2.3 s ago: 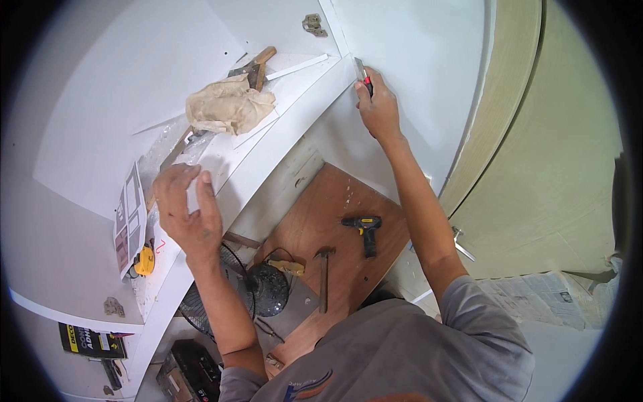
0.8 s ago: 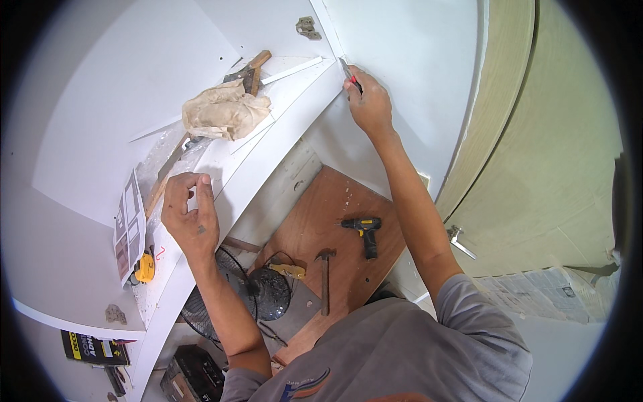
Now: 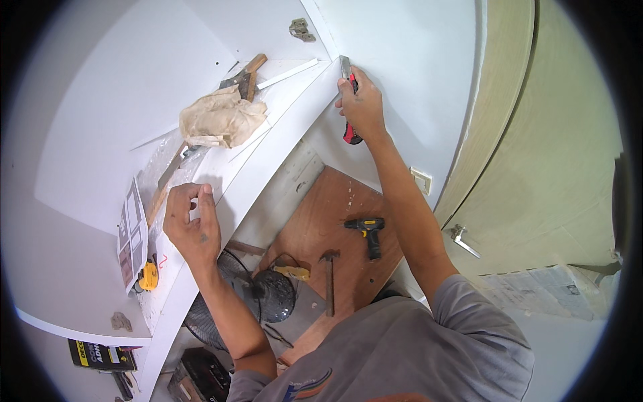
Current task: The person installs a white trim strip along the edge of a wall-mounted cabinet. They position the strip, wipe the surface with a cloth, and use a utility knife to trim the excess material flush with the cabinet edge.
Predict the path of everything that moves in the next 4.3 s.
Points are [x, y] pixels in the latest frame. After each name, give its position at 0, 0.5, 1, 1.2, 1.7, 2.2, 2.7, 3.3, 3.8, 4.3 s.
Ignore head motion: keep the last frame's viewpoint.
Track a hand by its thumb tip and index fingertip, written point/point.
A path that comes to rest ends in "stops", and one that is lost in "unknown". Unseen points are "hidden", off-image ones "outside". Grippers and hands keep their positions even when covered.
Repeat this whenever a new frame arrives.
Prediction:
red and black utility knife: [351, 100] [351, 102] [352, 102] [350, 105] [291, 137] [137, 195] [159, 199] [162, 214] stops
stained beige cloth: [221, 119] [221, 119] [221, 119] [221, 119] [221, 119] [210, 121] [173, 30] [394, 211] [351, 154] [328, 111]
left hand: [207, 183]/[203, 192] [207, 183]/[205, 192] [206, 183]/[204, 192] [207, 183]/[205, 192] [222, 176]/[213, 169] [145, 198]/[126, 195] [166, 207]/[146, 198] [377, 189]/[378, 180] [339, 148]/[332, 140] [164, 247]/[164, 245]
right hand: [343, 80]/[349, 68] [342, 82]/[348, 70] [341, 84]/[347, 71] [339, 88]/[345, 76] [285, 90]/[272, 87] [217, 126]/[225, 102] outside [387, 179]/[387, 188] [367, 119]/[364, 113] [336, 75]/[340, 64]

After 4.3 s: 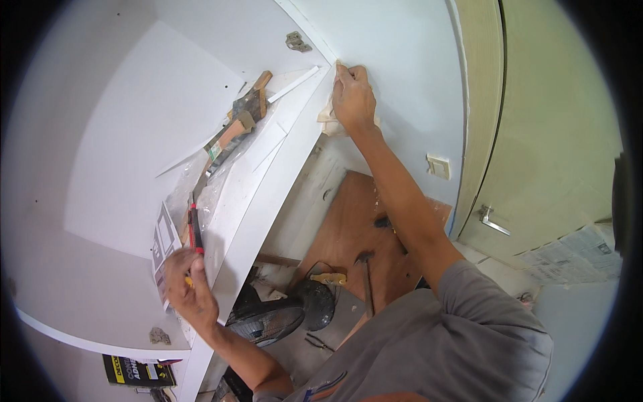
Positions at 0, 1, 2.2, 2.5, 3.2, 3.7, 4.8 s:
left hand: [200, 258]/[199, 256] [198, 265]/[201, 269] [197, 267]/[200, 275] stops

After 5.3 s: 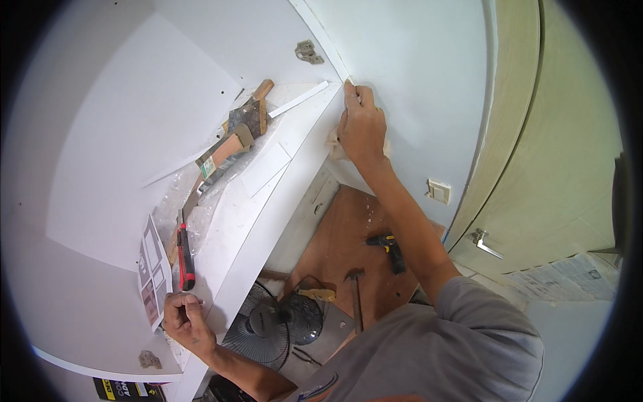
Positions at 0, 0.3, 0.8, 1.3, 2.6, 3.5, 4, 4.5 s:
stained beige cloth: [340, 142] [342, 137] [347, 275] [342, 273] [366, 291] [224, 293] [239, 300] [238, 297]
left hand: [188, 296]/[192, 303] [189, 294]/[192, 303] [179, 299]/[187, 306] [349, 264]/[321, 235] [368, 286]/[352, 265] [210, 295]/[187, 287] [228, 298]/[199, 293] [230, 297]/[201, 290]
right hand: [352, 107]/[349, 82] [353, 105]/[348, 80] [342, 255]/[326, 244] [339, 241]/[337, 231] [422, 281]/[418, 271] outside unknown

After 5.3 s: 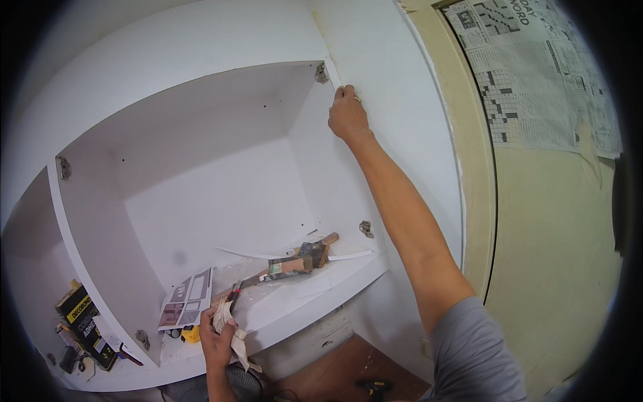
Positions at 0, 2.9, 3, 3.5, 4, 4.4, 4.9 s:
stained beige cloth: [231, 330] [291, 287] stops
left hand: [233, 323]/[223, 312] [257, 353]/[237, 336] [253, 352]/[234, 334] [250, 352]/[233, 337] [261, 348]/[246, 334] [259, 345]/[244, 332] [250, 349]/[234, 337]
right hand: [339, 108]/[343, 94] [378, 189]/[379, 174] [375, 193]/[378, 178] [372, 211]/[378, 192] [396, 238]/[399, 225] [386, 265]/[396, 248] [383, 269]/[393, 250]

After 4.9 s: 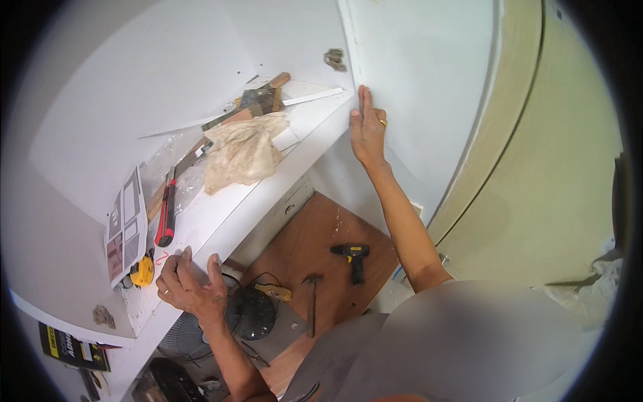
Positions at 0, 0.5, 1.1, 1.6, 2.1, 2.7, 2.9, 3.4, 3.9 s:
left hand: [212, 257]/[187, 250] [210, 253]/[184, 246] [213, 254]/[189, 250] [208, 252]/[189, 253] [196, 269]/[189, 266] [201, 271]/[193, 269] [202, 271]/[189, 264] [198, 259]/[187, 252] [197, 258]/[186, 250]
right hand: [353, 113]/[365, 90] [357, 59]/[360, 39] unknown

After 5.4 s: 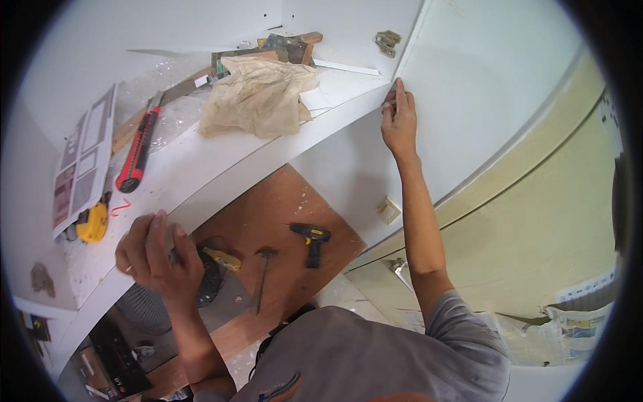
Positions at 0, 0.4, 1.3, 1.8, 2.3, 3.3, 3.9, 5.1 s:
left hand: [172, 226]/[160, 212] [168, 246]/[160, 235] [173, 243]/[167, 240] [173, 236]/[171, 236] [174, 235]/[169, 231] [169, 229]/[162, 226] [166, 225]/[155, 220] unknown
right hand: [390, 108]/[401, 80] [391, 118]/[405, 84] [419, 36]/[433, 19] unknown

